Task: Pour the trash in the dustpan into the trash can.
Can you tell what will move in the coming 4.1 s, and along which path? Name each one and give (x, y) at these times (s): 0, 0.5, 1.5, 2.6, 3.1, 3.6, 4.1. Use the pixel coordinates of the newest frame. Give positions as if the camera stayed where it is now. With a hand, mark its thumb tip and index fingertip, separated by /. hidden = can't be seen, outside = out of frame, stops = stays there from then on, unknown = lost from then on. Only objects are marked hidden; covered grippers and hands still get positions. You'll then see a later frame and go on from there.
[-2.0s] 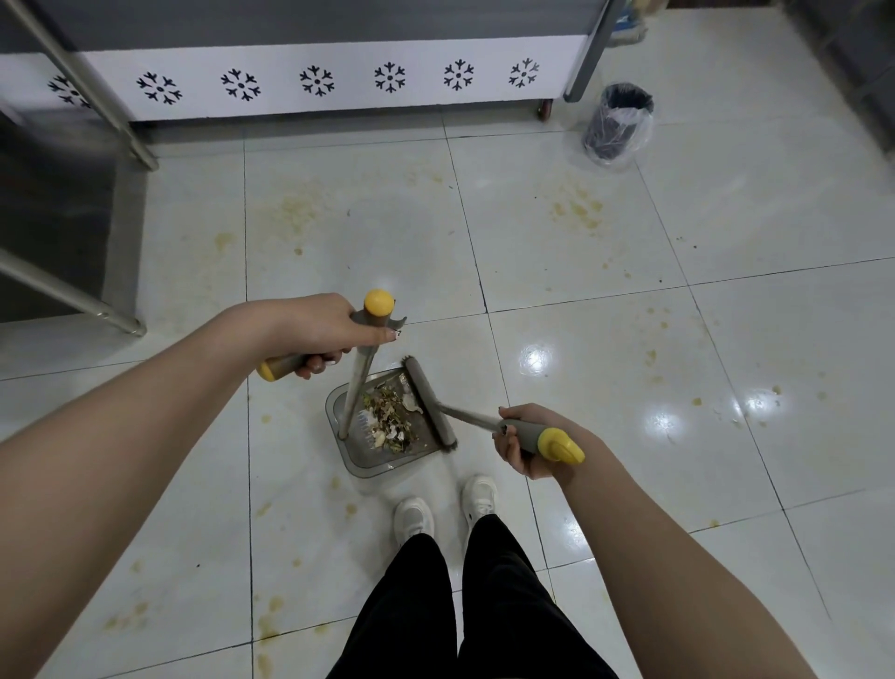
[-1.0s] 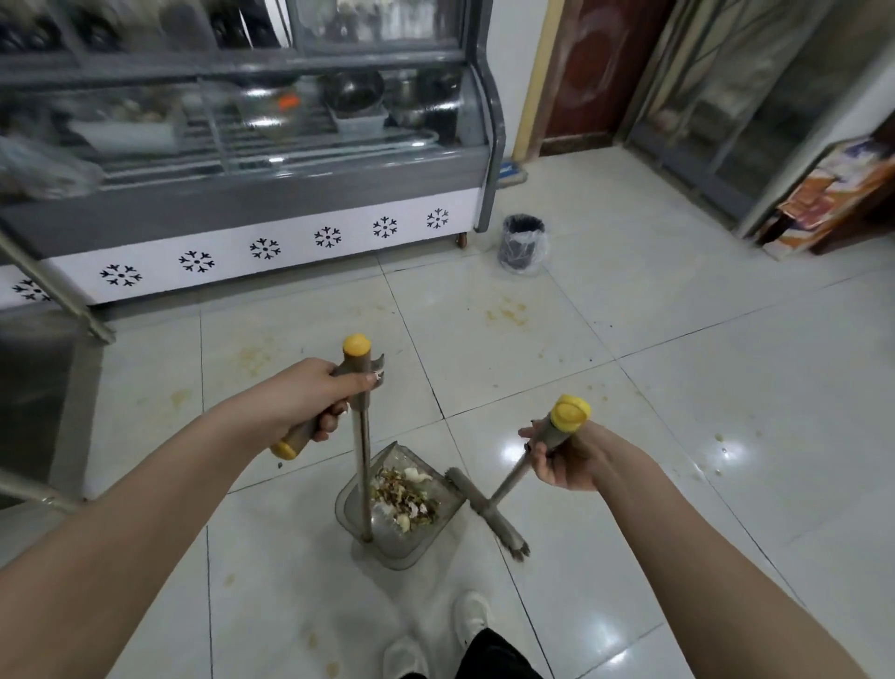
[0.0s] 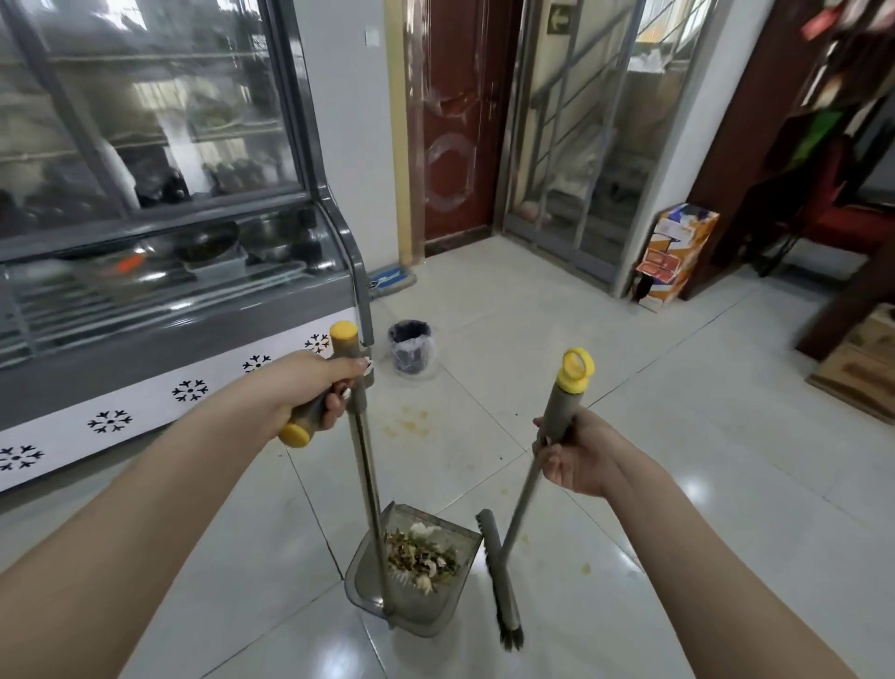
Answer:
long-handled gray dustpan: (390, 563) (439, 377) (509, 249) (516, 182) (531, 165) (527, 169) (511, 163)
gray broom with yellow tip: (523, 504) (536, 387) (559, 262) (529, 209) (527, 203) (522, 201) (513, 212)
pile of food scraps: (421, 557) (458, 367) (518, 236) (520, 172) (533, 159) (525, 163) (507, 159)
left hand: (369, 364)/(344, 381) (433, 256)/(428, 257) (494, 174)/(496, 173) (484, 140)/(489, 141) (493, 142)/(500, 141) (491, 157)/(497, 158) (494, 150)/(485, 170)
right hand: (545, 422)/(539, 428) (553, 328)/(546, 337) (563, 226)/(558, 231) (522, 187)/(522, 190) (513, 188)/(515, 187) (510, 189)/(513, 187) (500, 200)/(504, 200)

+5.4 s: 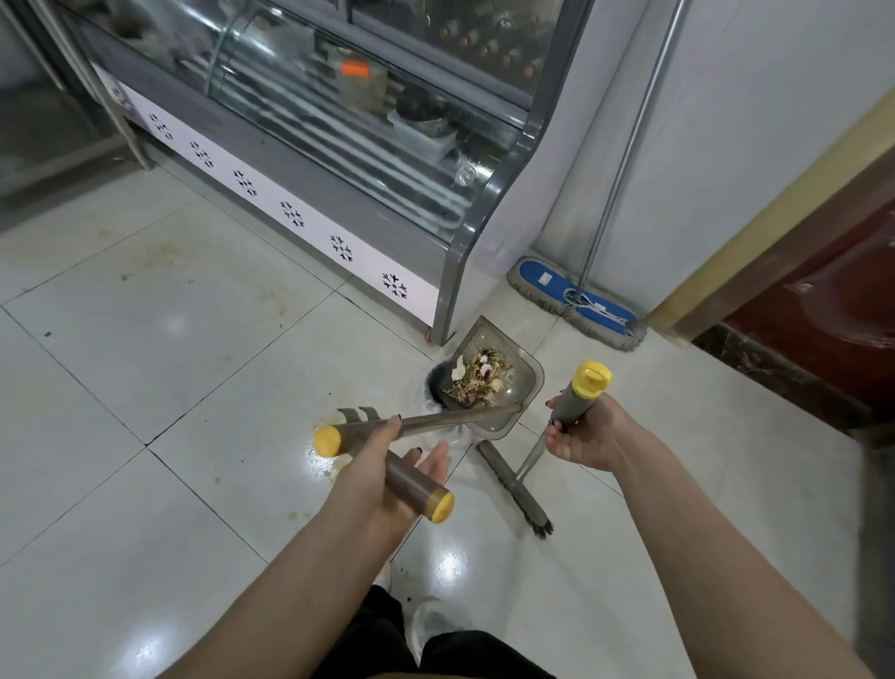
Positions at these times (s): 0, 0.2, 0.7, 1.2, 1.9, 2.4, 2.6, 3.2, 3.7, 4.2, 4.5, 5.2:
long-handled gray dustpan: (485, 398) (502, 418) (505, 437) (495, 430) (494, 429) (494, 435) (494, 445) (459, 447) (443, 452) (438, 439) (428, 432) (412, 427)
gray broom with yellow tip: (534, 455) (540, 478) (536, 508) (534, 518) (536, 511) (527, 514) (525, 517) (504, 525) (483, 534) (467, 533) (462, 529) (451, 523)
pile of food scraps: (480, 377) (496, 394) (497, 415) (484, 410) (483, 409) (482, 416) (483, 426) (428, 447) (408, 455) (411, 449) (403, 448) (397, 454)
left hand: (412, 413)/(412, 427) (427, 474)/(425, 457) (406, 478)/(410, 477) (401, 516)/(394, 476) (409, 512)/(396, 494) (386, 546)/(374, 507) (385, 543)/(380, 509) (347, 549)/(343, 544) (281, 544)/(313, 551) (278, 559)/(298, 568) (272, 549)/(296, 550) (212, 488)/(257, 494)
right hand: (559, 401)/(550, 410) (559, 424)/(551, 434) (556, 456)/(549, 467) (559, 462)/(552, 474) (561, 461)/(551, 472) (561, 459)/(550, 473) (558, 460)/(548, 476) (540, 463)/(527, 480) (515, 469)/(501, 487) (505, 470)/(487, 487) (497, 469)/(480, 485) (485, 465)/(469, 482)

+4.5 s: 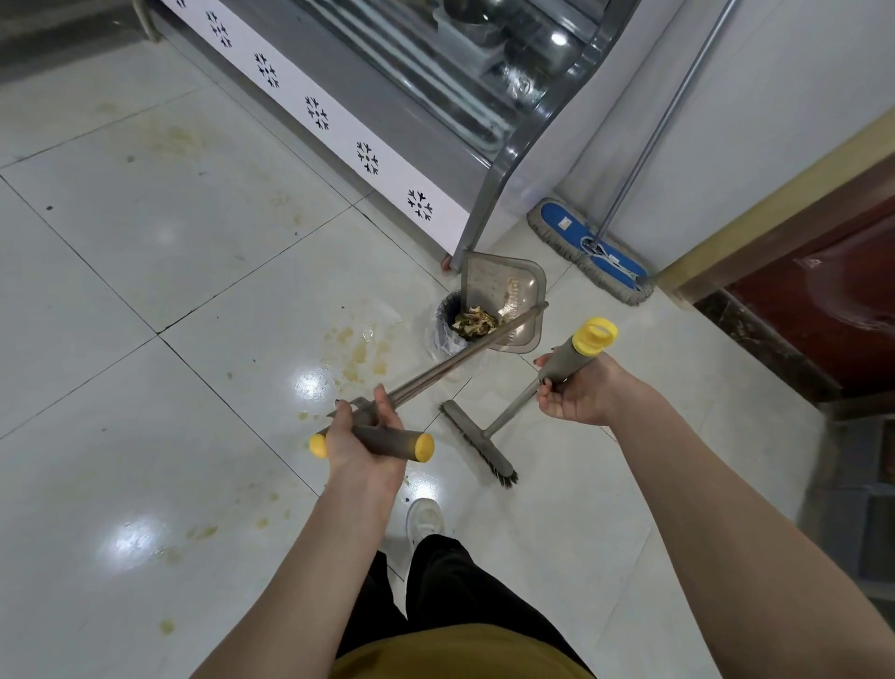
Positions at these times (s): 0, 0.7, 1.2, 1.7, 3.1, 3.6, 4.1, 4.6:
long-handled gray dustpan: (501, 311) (488, 302) (484, 304) (471, 291) (465, 289) (464, 271) (466, 271) (471, 282)
gray broom with yellow tip: (515, 406) (505, 400) (484, 401) (481, 405) (454, 399) (480, 411) (484, 411) (469, 397)
pile of food scraps: (474, 323) (473, 327) (455, 323) (460, 323) hidden hidden hidden hidden
left hand: (348, 397)/(367, 403) (300, 332)/(332, 350) (313, 368)/(324, 380) (310, 358)/(325, 370) (249, 354)/(279, 368) (226, 335)/(265, 320) (215, 337)/(249, 338) (230, 302)/(256, 307)
right hand: (552, 358)/(539, 368) (542, 353)/(530, 363) (521, 356)/(508, 365) (518, 365)/(507, 373) (488, 358)/(475, 369) (506, 376)/(497, 385) (513, 371)/(501, 380) (502, 360)/(490, 370)

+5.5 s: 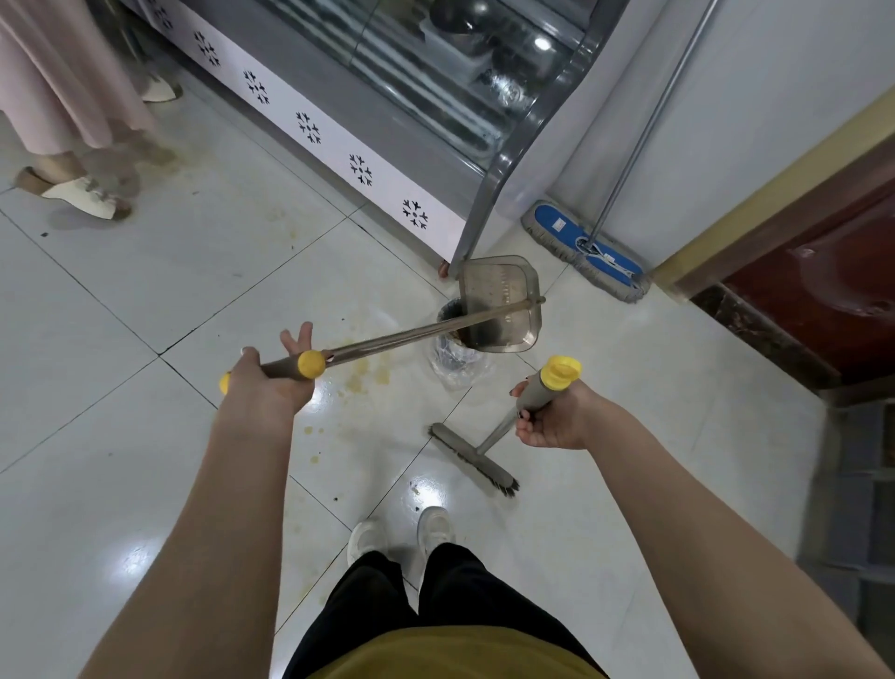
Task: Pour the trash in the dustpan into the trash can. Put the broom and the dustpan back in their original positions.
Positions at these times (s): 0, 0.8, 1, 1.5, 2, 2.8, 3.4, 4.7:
long-handled gray dustpan: (498, 305) (511, 320) (522, 326) (567, 333) (600, 362) (674, 364) (674, 274) (599, 200)
gray broom with yellow tip: (503, 427) (523, 427) (542, 432) (641, 439) (745, 450) (829, 411) (801, 290) (709, 134)
left hand: (267, 334)/(284, 349) (365, 297)/(370, 304) (416, 286)/(415, 282) (554, 247)/(560, 240) (696, 215)/(699, 203) (848, 158)/(848, 145) (818, 120)/(828, 107) (640, 87)/(644, 91)
right hand: (527, 390)/(516, 400) (550, 384)/(538, 392) (570, 387)/(557, 394) (655, 389)/(647, 396) (742, 390)/(734, 396) (858, 349)/(842, 356) (841, 256)/(825, 258) (711, 123)/(703, 120)

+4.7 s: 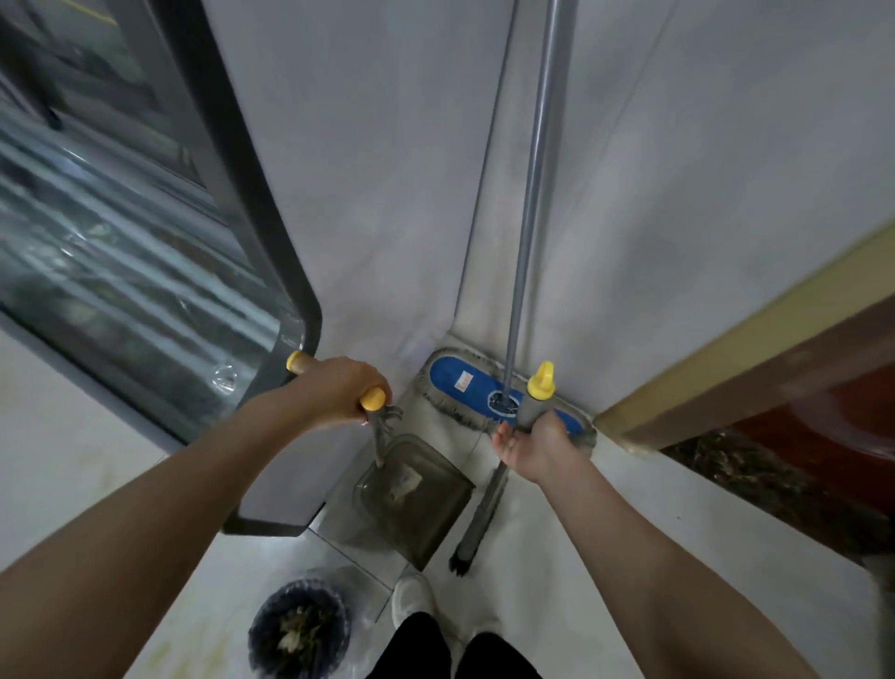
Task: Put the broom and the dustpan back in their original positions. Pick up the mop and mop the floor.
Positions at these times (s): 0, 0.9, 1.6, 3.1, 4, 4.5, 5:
long-handled gray dustpan: (410, 493) (319, 400) stops
gray broom with yellow tip: (501, 476) (425, 421) (407, 403) (358, 319) stops
blue flat mop: (503, 402) (503, 402) (503, 402) (503, 402) (503, 402) (568, 134) (611, 167)
left hand: (363, 410)/(385, 398) (384, 331)/(382, 298) (324, 328)/(344, 312) (490, 167)/(473, 137) (560, 100)/(531, 93) (552, 77)/(545, 105) (581, 93)/(595, 115)
right hand: (530, 405)/(507, 416) (399, 366)/(387, 366) (367, 346)/(362, 361) (530, 183)/(534, 182) outside outside outside/(598, 15)

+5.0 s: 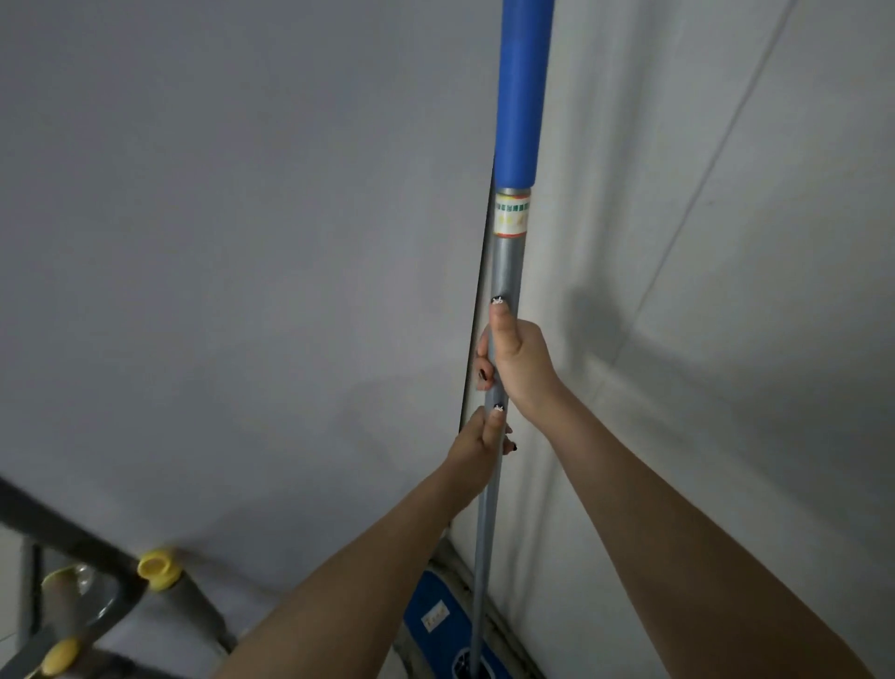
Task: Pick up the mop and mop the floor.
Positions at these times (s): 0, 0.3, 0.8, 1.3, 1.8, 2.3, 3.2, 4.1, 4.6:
blue flat mop: (487, 518) (502, 545) (567, 661) outside outside outside hidden hidden hidden
left hand: (497, 404)/(510, 431) (530, 418)/(540, 459) outside unknown
right hand: (488, 297)/(482, 354) (531, 273)/(516, 367) unknown

